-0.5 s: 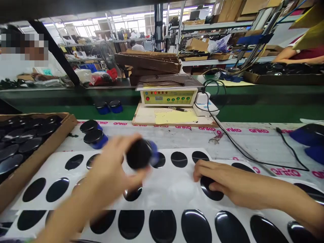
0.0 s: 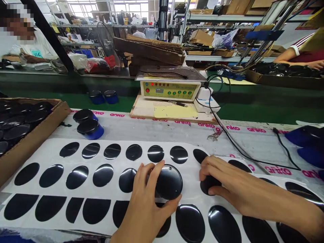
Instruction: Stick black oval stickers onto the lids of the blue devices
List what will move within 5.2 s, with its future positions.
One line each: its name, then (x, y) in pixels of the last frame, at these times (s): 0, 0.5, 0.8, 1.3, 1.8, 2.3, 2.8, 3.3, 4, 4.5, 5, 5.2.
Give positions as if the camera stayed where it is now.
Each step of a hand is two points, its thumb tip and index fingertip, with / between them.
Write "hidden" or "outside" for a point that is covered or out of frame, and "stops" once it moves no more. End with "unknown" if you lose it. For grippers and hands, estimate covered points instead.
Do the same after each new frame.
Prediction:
blue device with black lid: (168, 182) (172, 187) (172, 187) (171, 187) (169, 186) (172, 188) (141, 132) (118, 91) stops
blue device with black lid: (91, 129) (91, 129) (91, 129) (91, 129) (91, 129) (91, 129) (91, 129) (95, 132) (162, 179) stops
black oval sticker: (210, 184) (200, 195) (174, 186) (173, 186) (171, 186) (174, 186) hidden hidden hidden hidden hidden hidden
black oval sticker: (201, 156) (201, 156) (201, 156) (201, 156) (201, 156) (201, 156) (201, 156) (201, 156) (201, 156) (204, 161) (179, 173) (166, 179)
black charging cable: (243, 153) (243, 153) (243, 153) (243, 153) (243, 153) (243, 153) (243, 153) (243, 153) (236, 151) (229, 149) stops
left hand: (169, 190)/(162, 161) (174, 200)/(161, 160) (177, 202)/(164, 162) (177, 200)/(165, 162) (178, 201)/(161, 157) (169, 200)/(178, 174) (129, 91)/(124, 86) (111, 142)/(100, 125) (166, 189)/(165, 158) (166, 190)/(165, 159) (169, 197)/(155, 151) (171, 196)/(157, 152)
right hand: (212, 185)/(204, 187) (205, 184)/(208, 194) (186, 177)/(191, 191) (183, 179)/(189, 192) (182, 178)/(188, 192) (192, 171)/(193, 168) unknown

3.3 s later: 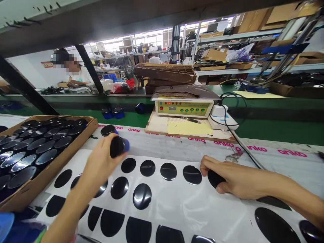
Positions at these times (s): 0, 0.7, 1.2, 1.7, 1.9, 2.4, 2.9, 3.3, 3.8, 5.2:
blue device with black lid: (119, 146) (175, 198) (173, 199) (175, 197) (175, 198) (173, 196) (173, 197) (176, 199) (132, 107) (131, 118)
blue device with black lid: (109, 132) (109, 132) (109, 132) (109, 132) (109, 132) (109, 132) (109, 132) (109, 132) (109, 132) (176, 202)
black oval sticker: (217, 180) (217, 180) (223, 185) (194, 195) (181, 199) (179, 199) (179, 199) (182, 201) hidden hidden
black charging cable: (248, 153) (249, 166) (249, 174) stops
left hand: (130, 155)/(122, 140) (180, 211)/(178, 176) (180, 212)/(178, 177) (183, 221)/(169, 168) (186, 221)/(170, 169) (186, 215)/(172, 170) (185, 215)/(173, 171) (179, 221)/(187, 188) (145, 107)/(141, 105) (183, 223)/(165, 169)

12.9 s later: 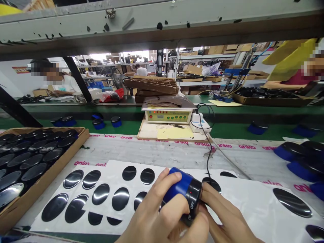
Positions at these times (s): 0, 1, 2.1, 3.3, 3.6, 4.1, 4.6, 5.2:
blue device with black lid: (258, 128) (259, 123) (170, 180) (194, 184) (173, 144) (166, 145) (164, 142) (164, 142)
blue device with black lid: hidden hidden hidden hidden outside outside (204, 173) (188, 177)
black charging cable: (209, 161) (243, 166) (217, 146) (225, 158) (256, 191) (250, 183) (235, 147) (228, 151)
right hand: (201, 202)/(188, 198) (252, 122)/(257, 120) (201, 182)/(196, 189) (211, 194)/(206, 198) (308, 182)/(279, 182) (311, 181)/outside (248, 171)/(247, 187) (217, 188)/(209, 188)

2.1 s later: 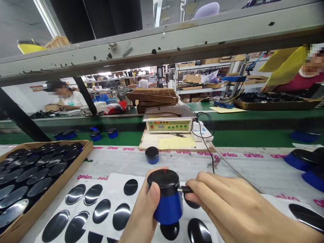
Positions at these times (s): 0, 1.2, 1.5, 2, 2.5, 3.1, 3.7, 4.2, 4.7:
blue device with black lid: (166, 196) (191, 200) (173, 156) (167, 156) (165, 153) stops
blue device with black lid: hidden hidden outside outside (199, 188) (185, 192) (178, 188) (199, 197) (210, 176)
black charging cable: (212, 159) (224, 171) (262, 207) (261, 197) (229, 160) (221, 164) (219, 166) (222, 168) (231, 172)
left hand: (155, 178)/(167, 171) (202, 217)/(205, 192) (180, 162)/(179, 149) (178, 160)/(176, 148) (182, 171)/(199, 173) (166, 166)/(175, 161) (198, 204)/(172, 164) (197, 206)/(232, 216) (209, 185)/(211, 163)
right hand: (197, 197)/(194, 205) (212, 211)/(207, 216) (315, 197)/(287, 197) outside (243, 186)/(246, 203) (212, 204)/(206, 205) (204, 196)/(197, 197) (216, 211)/(207, 207) (260, 206)/(249, 208)

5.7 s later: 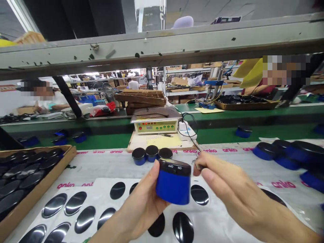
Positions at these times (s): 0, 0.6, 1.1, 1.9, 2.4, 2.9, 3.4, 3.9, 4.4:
blue device with black lid: (174, 181) (160, 184) (162, 182) (181, 193) (184, 184) (183, 154) (183, 151) hidden hidden
blue device with black lid: (244, 132) (244, 132) (244, 132) (244, 132) (244, 132) (244, 132) (212, 117) (156, 162) (148, 170)
black charging cable: (196, 147) (196, 156) (203, 159) (199, 161) (205, 163) (230, 176) (226, 172) (188, 140) (188, 142)
left hand: (159, 159)/(178, 163) (148, 163)/(166, 165) (169, 185)/(164, 165) (177, 207)/(189, 219) (186, 199)/(194, 190) (188, 161)/(185, 147) (178, 137)/(186, 141) (146, 145)/(169, 148) (155, 157)/(159, 142)
right hand: (202, 170)/(202, 181) (188, 184)/(200, 200) (186, 185)/(196, 200) (194, 202)/(184, 195) (200, 198)/(197, 204) (237, 138)/(240, 139) (205, 126)/(210, 128) (186, 161)/(188, 169) (181, 165)/(192, 175)

